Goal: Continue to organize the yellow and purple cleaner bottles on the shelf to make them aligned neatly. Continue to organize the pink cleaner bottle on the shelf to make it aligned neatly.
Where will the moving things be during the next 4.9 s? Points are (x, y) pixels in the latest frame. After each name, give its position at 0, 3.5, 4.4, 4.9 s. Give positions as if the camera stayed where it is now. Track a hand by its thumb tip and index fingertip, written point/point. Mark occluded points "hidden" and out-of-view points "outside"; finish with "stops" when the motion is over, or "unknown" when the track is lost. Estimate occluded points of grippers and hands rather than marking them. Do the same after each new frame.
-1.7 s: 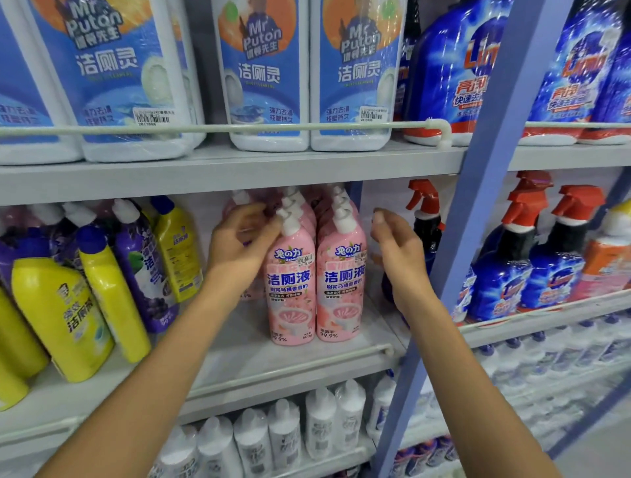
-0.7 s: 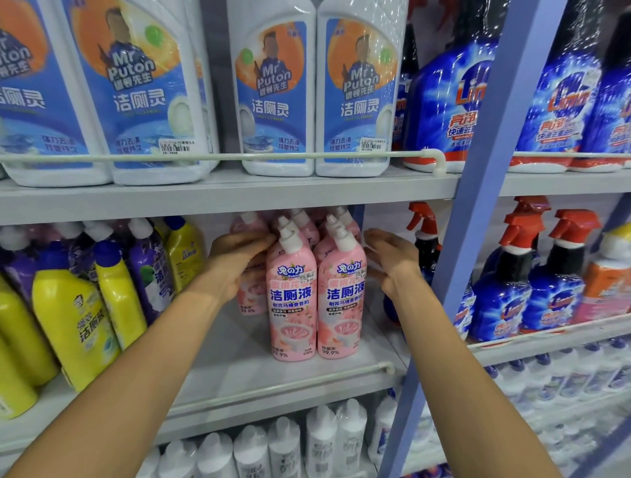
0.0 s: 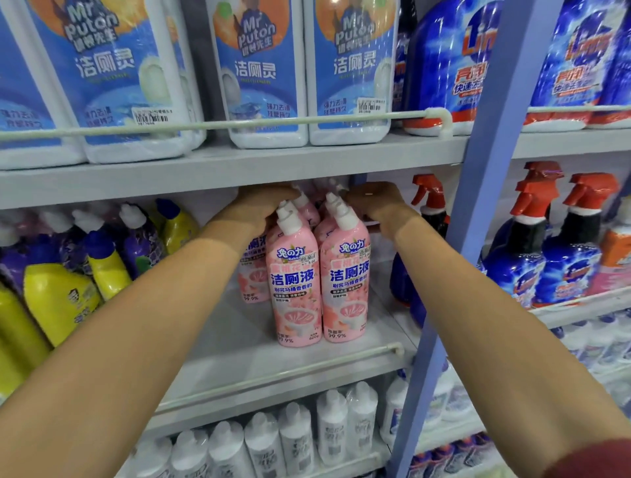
left hand: (300, 196)/(296, 193) (263, 185)/(269, 185) outside outside
right hand: (336, 190)/(344, 200) (354, 172)/(358, 171) outside outside

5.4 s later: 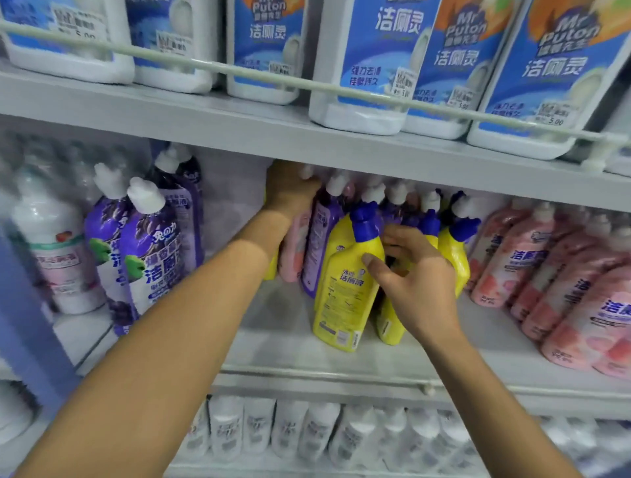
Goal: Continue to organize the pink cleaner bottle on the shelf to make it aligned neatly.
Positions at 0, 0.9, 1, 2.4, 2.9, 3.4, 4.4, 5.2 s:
pink cleaner bottle: (296, 241) (281, 254) (265, 264) (232, 283) (232, 282) (232, 283) (234, 282) (236, 274)
pink cleaner bottle: hidden hidden hidden hidden hidden hidden (339, 214) (331, 231)
yellow bottle with blue cap: (346, 281) (342, 282) (337, 278) (257, 202) stops
yellow bottle with blue cap: (374, 274) (374, 274) (374, 274) (332, 267) (271, 242) stops
purple cleaner bottle: (381, 232) (381, 232) (381, 232) (381, 232) (381, 232) (369, 247) (306, 237) (303, 239)
left hand: (320, 180)/(311, 182) (271, 188)/(275, 197) (260, 188)/(262, 191) (241, 286)/(229, 246) (240, 288)/(227, 252) (243, 290)/(229, 257) (244, 291)/(231, 259) (247, 286)/(228, 257)
right hand: (364, 259)/(381, 230) (345, 260)/(362, 244) (336, 260)/(353, 241) (331, 273)/(353, 255) (259, 251)/(279, 244) (361, 244)/(393, 230) (298, 237)/(317, 235) (329, 183)/(334, 161)

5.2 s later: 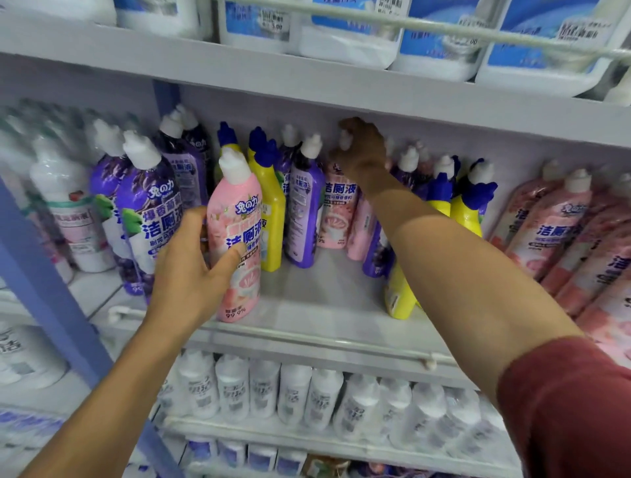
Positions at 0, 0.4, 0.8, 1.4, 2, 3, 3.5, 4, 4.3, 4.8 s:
pink cleaner bottle: (236, 239) (235, 242) (276, 244) (354, 241) (526, 281) (496, 272) (497, 272) (506, 272) (528, 273) (552, 259)
pink cleaner bottle: (338, 202) (337, 211) (361, 241) (423, 260) (588, 284) (551, 242) (559, 244) (603, 237) (603, 237) hidden
left hand: (242, 246)/(223, 217) (243, 250)/(222, 218) (284, 252)/(271, 223) (360, 263)/(354, 228) (540, 295)/(535, 258) (495, 296)/(494, 266) (494, 296)/(496, 262) (498, 296)/(504, 265) (513, 296)/(534, 262) (498, 267)/(492, 242)
right hand: (335, 150)/(342, 127) (333, 188)/(347, 177) (351, 217)/(370, 187) (411, 259)/(441, 229) (584, 273)/(607, 250) (510, 266)/(547, 281) (519, 266)/(539, 284) (548, 292)/(557, 276) (529, 306)/(550, 276) (528, 284)/(578, 274)

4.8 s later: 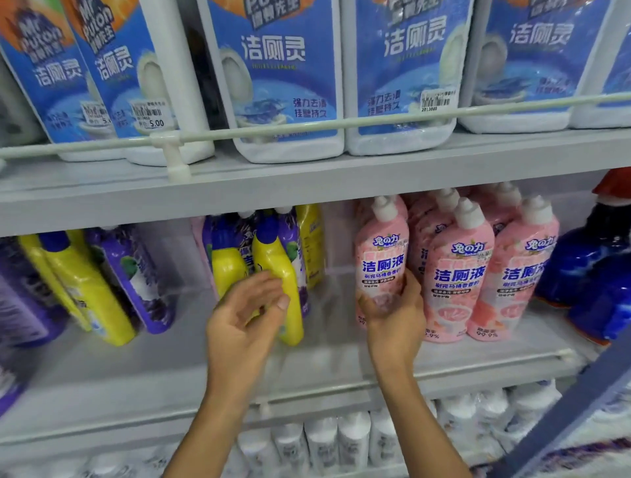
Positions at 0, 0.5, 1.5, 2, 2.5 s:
pink cleaner bottle: (382, 261) (388, 258) (369, 267) stops
pink cleaner bottle: (201, 246) (201, 246) (119, 316) (16, 346) outside
yellow bottle with blue cap: (229, 266) (229, 266) (229, 266) (202, 293) (119, 291)
left hand: (283, 303)/(273, 278) (193, 214)/(179, 202) (111, 259)/(113, 229) (10, 283)/outside outside
right hand: (357, 294)/(402, 271) (361, 294)/(402, 272) (337, 289)/(371, 274) (183, 304)/(209, 283) (91, 305)/(132, 276)

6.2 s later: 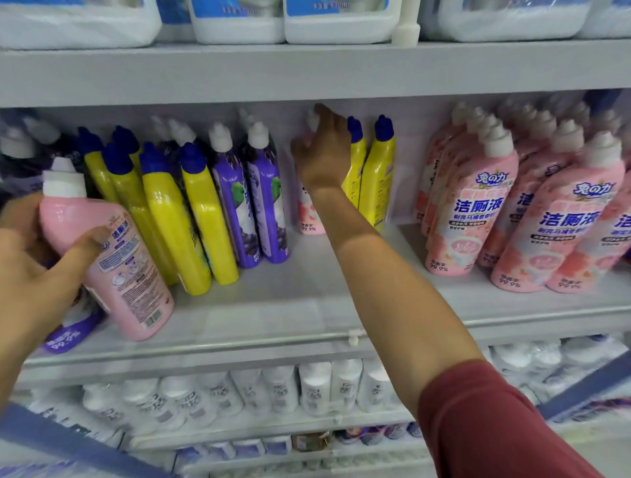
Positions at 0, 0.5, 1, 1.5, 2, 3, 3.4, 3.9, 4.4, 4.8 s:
pink cleaner bottle: hidden hidden (127, 257) (256, 250) (403, 236) (425, 239) (469, 243) (520, 248) (531, 247) (533, 247)
pink cleaner bottle: (310, 202) (310, 195) (310, 225) (352, 237) (492, 240) (528, 221) (539, 197) stops
right hand: (305, 143)/(324, 112) (320, 161)/(328, 148) (304, 181)/(328, 159) (352, 218)/(372, 174) (464, 243)/(507, 202) (469, 249)/(530, 212) (506, 252)/(525, 228) (546, 269)/(553, 247) (549, 267)/(561, 242) (549, 265)/(560, 240)

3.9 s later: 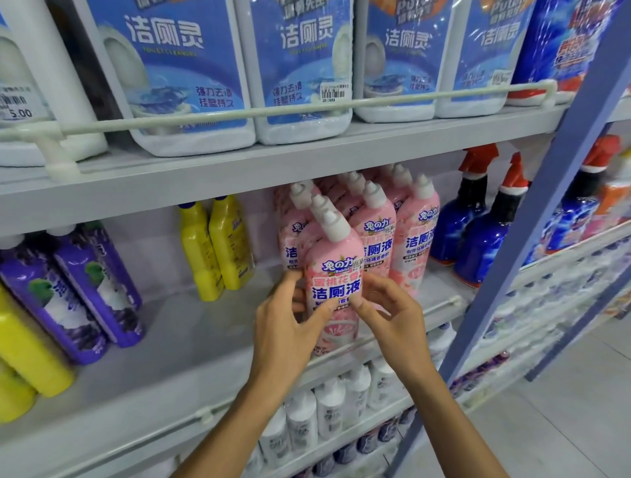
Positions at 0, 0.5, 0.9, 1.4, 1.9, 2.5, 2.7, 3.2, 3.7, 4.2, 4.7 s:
pink cleaner bottle: (333, 286) (342, 282) (343, 282) (343, 283) (346, 282) (354, 281) (354, 280) (351, 280) (347, 283) stops
left hand: (336, 301)/(319, 283) (337, 305)/(326, 290) (337, 305)/(325, 290) (281, 236)/(271, 225) (296, 231)/(291, 218) (300, 247)/(298, 225) (300, 253)/(297, 230) (310, 273)/(303, 254) (312, 281)/(304, 256) (308, 279)/(298, 257) (296, 292)/(287, 268)
right hand: (356, 299)/(359, 278) (359, 296)/(364, 272) (358, 295)/(364, 271) (359, 295)/(370, 264) (341, 300)/(365, 256) (350, 299)/(373, 253) (350, 298)/(372, 251) (349, 298)/(370, 257) (342, 299)/(367, 263) (341, 300)/(363, 268) (338, 319)/(376, 278)

